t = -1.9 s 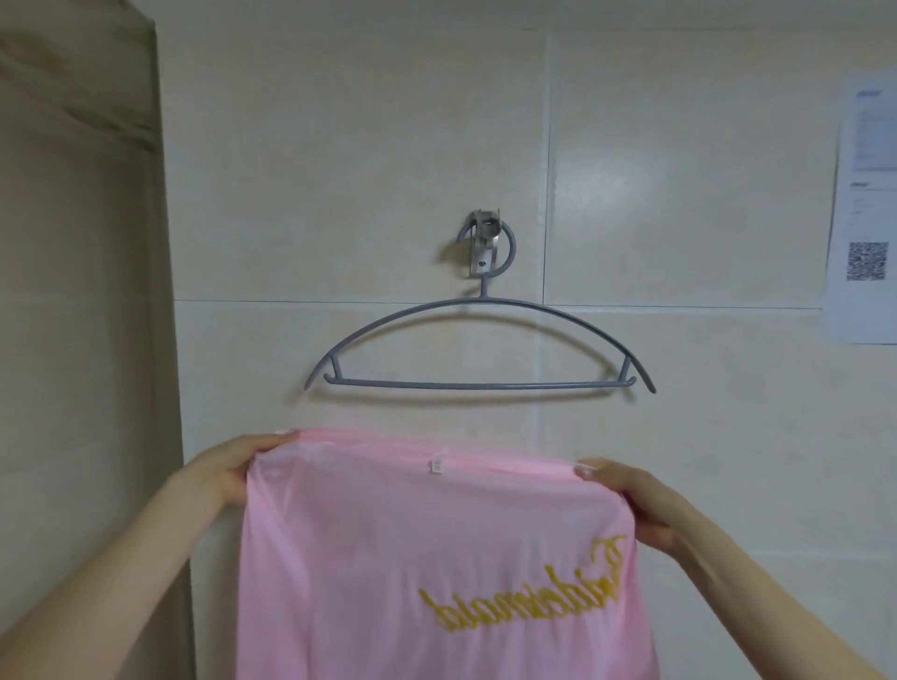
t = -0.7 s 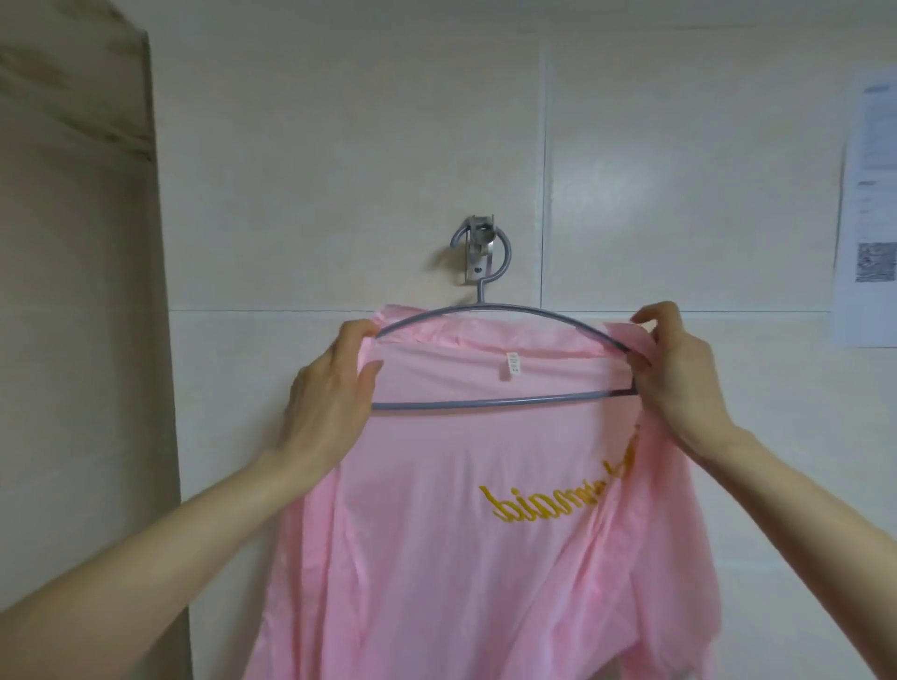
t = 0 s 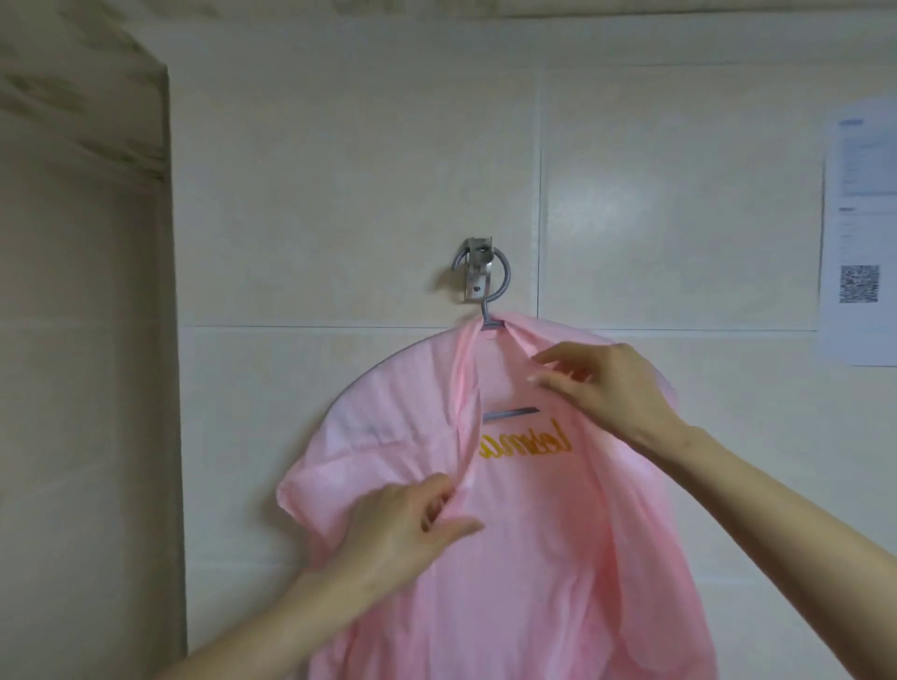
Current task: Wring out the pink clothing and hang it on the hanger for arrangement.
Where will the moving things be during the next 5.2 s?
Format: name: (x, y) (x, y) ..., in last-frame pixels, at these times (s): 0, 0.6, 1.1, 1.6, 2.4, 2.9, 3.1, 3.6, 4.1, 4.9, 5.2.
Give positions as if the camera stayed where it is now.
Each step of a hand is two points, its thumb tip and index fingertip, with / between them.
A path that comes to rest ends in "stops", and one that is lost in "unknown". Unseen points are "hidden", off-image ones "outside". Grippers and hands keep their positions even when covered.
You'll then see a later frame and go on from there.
pink satin robe: (498, 512) (477, 508) (473, 511) (477, 521) (476, 512) (498, 494) (496, 497) (494, 519) (485, 541) (469, 584) (478, 588)
left hand: (482, 517)/(443, 509) (324, 380)/(333, 391) (319, 389)/(320, 396) (309, 429)/(328, 437) (348, 364)/(346, 355) (382, 312)/(380, 313) (379, 317)/(379, 327) (340, 373)/(330, 351) (358, 553)/(349, 513) (292, 614)/(281, 604) (323, 630)/(285, 585)
right hand: (531, 370)/(531, 361) (621, 371)/(621, 384) (620, 382)/(628, 388) (630, 409)/(609, 408) (596, 394)/(587, 389) (637, 303)/(649, 326) (625, 309)/(622, 325) (629, 405)/(620, 415) (541, 609)/(556, 614) outside outside

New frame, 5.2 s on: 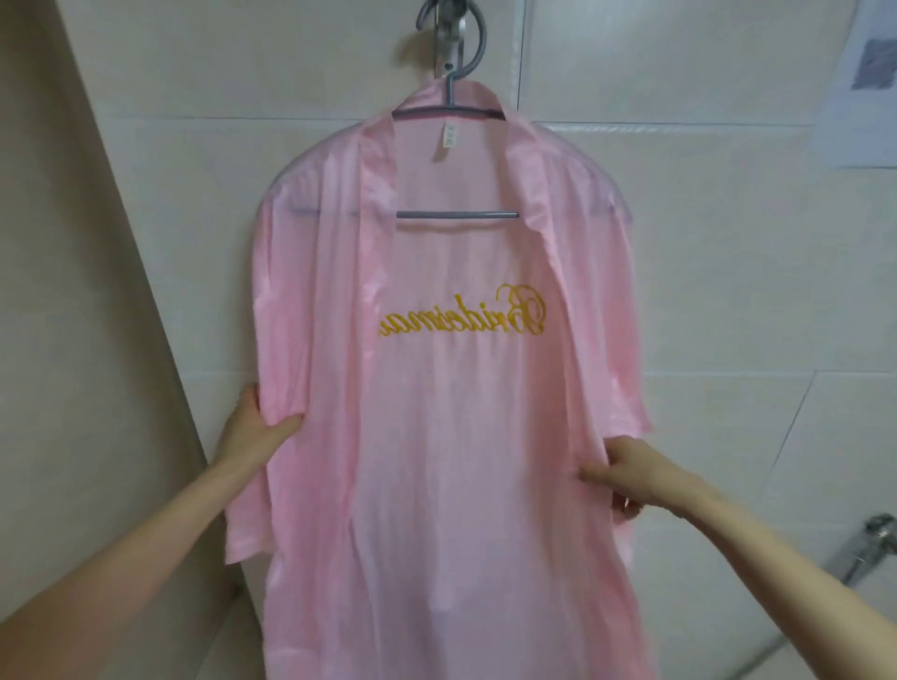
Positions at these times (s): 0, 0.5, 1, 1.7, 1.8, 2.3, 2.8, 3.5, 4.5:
pink satin robe: (448, 379) (466, 368) (425, 351) (435, 357) (439, 348) (419, 357) (426, 355) (415, 368) (406, 368)
left hand: (313, 412)/(274, 384) (292, 381)/(287, 361) (138, 314)/(141, 319) (93, 404)/(77, 426) (90, 410)/(67, 435) (71, 427)/(40, 418) (51, 448)/outside outside outside
right hand: (576, 470)/(595, 478) (361, 375)/(386, 337) (399, 304)/(402, 309) (400, 381)/(407, 386) (381, 420)/(391, 419) (401, 411)/(380, 409) (353, 422)/(372, 419) (361, 437)/(348, 430) (368, 473)/(376, 465)

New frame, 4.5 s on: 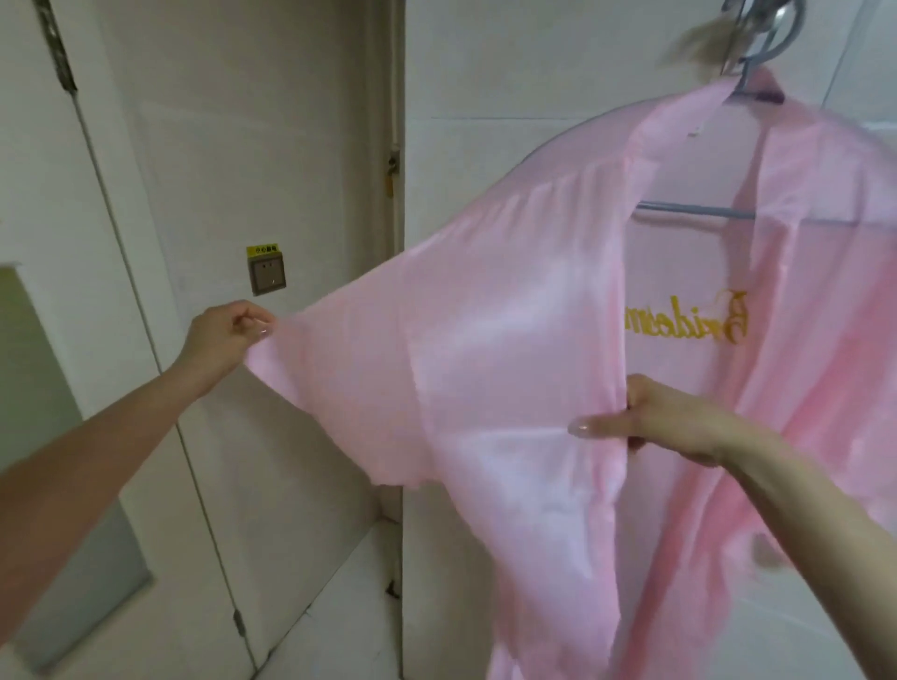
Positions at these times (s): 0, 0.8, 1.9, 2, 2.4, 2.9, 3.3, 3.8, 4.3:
pink satin robe: (617, 365) (625, 363) (609, 374) (608, 377) (612, 386) (602, 377) (615, 378) (625, 380) (649, 378)
left hand: (265, 330)/(273, 323) (339, 351)/(319, 324) (373, 380)/(357, 371) (374, 377)/(361, 371) (367, 384)/(348, 362) (349, 375)/(337, 350) (306, 362)/(301, 351) (294, 466)/(277, 445) (797, 326)/(758, 303)
right hand: (571, 447)/(578, 443) (607, 444)/(639, 455) (605, 550)/(617, 541) (616, 515)/(644, 516) (620, 526)/(656, 525) (623, 513)/(647, 516) (636, 494)/(651, 502) (676, 492)/(684, 503) (830, 457)/(829, 481)

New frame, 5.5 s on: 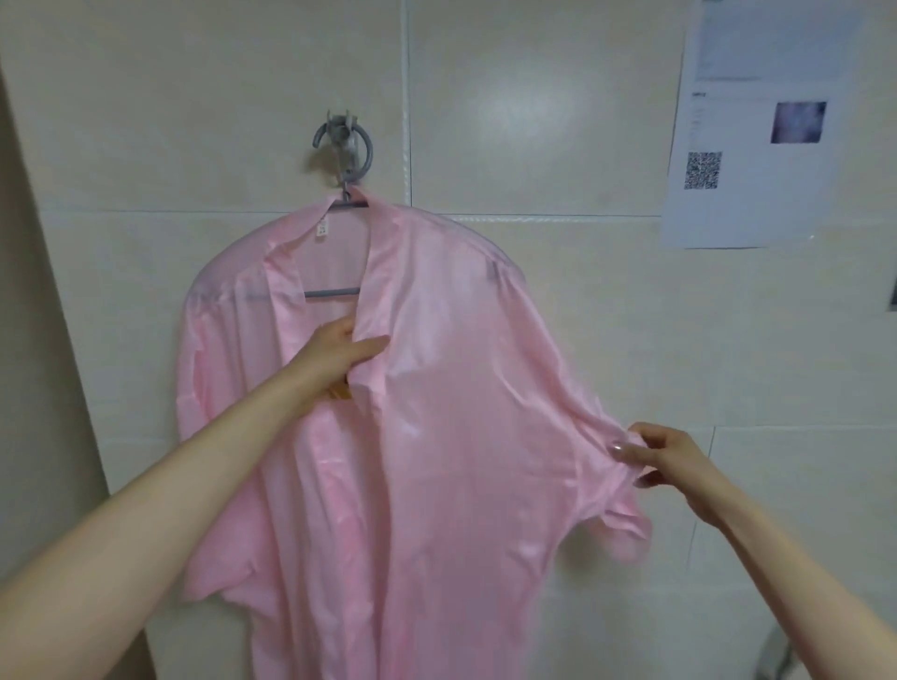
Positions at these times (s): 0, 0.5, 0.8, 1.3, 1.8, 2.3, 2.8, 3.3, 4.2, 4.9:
pink satin robe: (385, 428) (369, 448) (363, 438) (375, 434) (393, 428) (388, 423) (396, 417) (392, 420) (378, 442) (389, 438)
left hand: (392, 341)/(392, 340) (400, 381)/(416, 380) (378, 391)/(369, 384) (447, 433)/(454, 423) (505, 423)/(503, 416) (458, 408)/(456, 391) (448, 403)/(440, 387) (440, 409)/(437, 398) (423, 471)/(408, 470) (388, 458)/(372, 462)
right hand: (604, 458)/(620, 463) (612, 551)/(592, 525) (640, 568)/(646, 545) (687, 540)/(681, 532) (671, 523)/(689, 526) (702, 482)/(718, 489) (715, 472)/(739, 485) (755, 478)/(756, 483) (721, 462)/(705, 450) (685, 478)/(656, 443)

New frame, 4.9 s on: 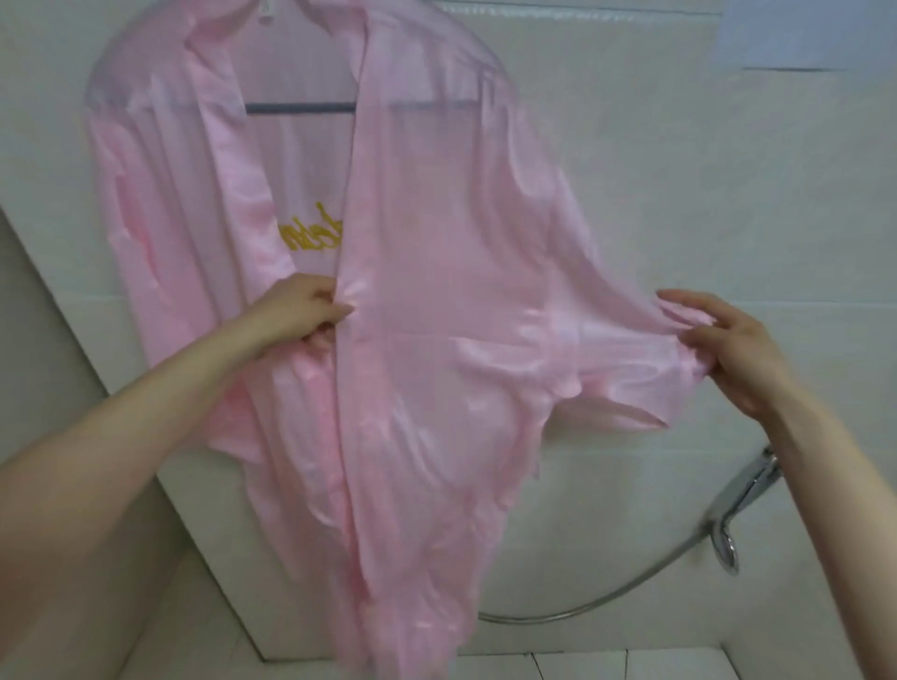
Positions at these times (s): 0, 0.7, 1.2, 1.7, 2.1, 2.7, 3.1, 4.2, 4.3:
pink satin robe: (364, 294) (372, 293) (384, 294) (368, 295) (360, 298) (356, 297) (351, 309) (330, 224) (331, 224)
left hand: (364, 316)/(345, 318) (374, 304)/(380, 308) (367, 310)/(353, 316) (379, 333)/(378, 343) (373, 326)/(371, 328) (360, 328)/(349, 328) (344, 365)/(334, 369) (146, 95)/(151, 97) (166, 73)/(177, 88)
right hand: (680, 344)/(657, 307) (642, 302)/(638, 300) (624, 329)/(609, 318) (609, 323)/(602, 314) (612, 331)/(607, 322) (630, 348)/(626, 339) (612, 374)/(639, 341) (471, 84)/(463, 86) (465, 83)/(463, 93)

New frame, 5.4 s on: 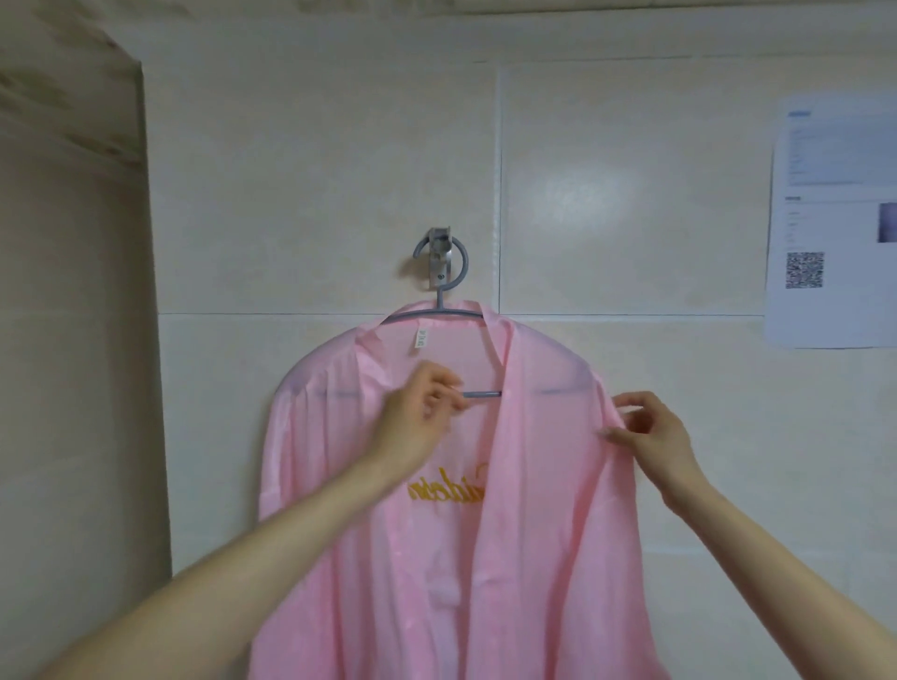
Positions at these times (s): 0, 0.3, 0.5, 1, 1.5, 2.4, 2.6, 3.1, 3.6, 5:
pink satin robe: (451, 498) (449, 500) (453, 510) (440, 545) (437, 543) (436, 534) (438, 541) (447, 539) (440, 533) (451, 553)
left hand: (440, 401)/(453, 388) (521, 468)/(535, 449) (528, 465)/(545, 462) (462, 452)/(455, 467) (472, 663)/(474, 654) outside outside outside (290, 662)/(244, 671) (173, 645)/(175, 619)
right hand: (597, 437)/(609, 411) (636, 425)/(633, 418) (611, 436)/(599, 412) (636, 441)/(605, 415) (588, 546)/(556, 525) (601, 655)/(605, 662) (631, 675)/(620, 667) (650, 675)/(653, 672) (493, 647)/(482, 638) (392, 600)/(416, 559)

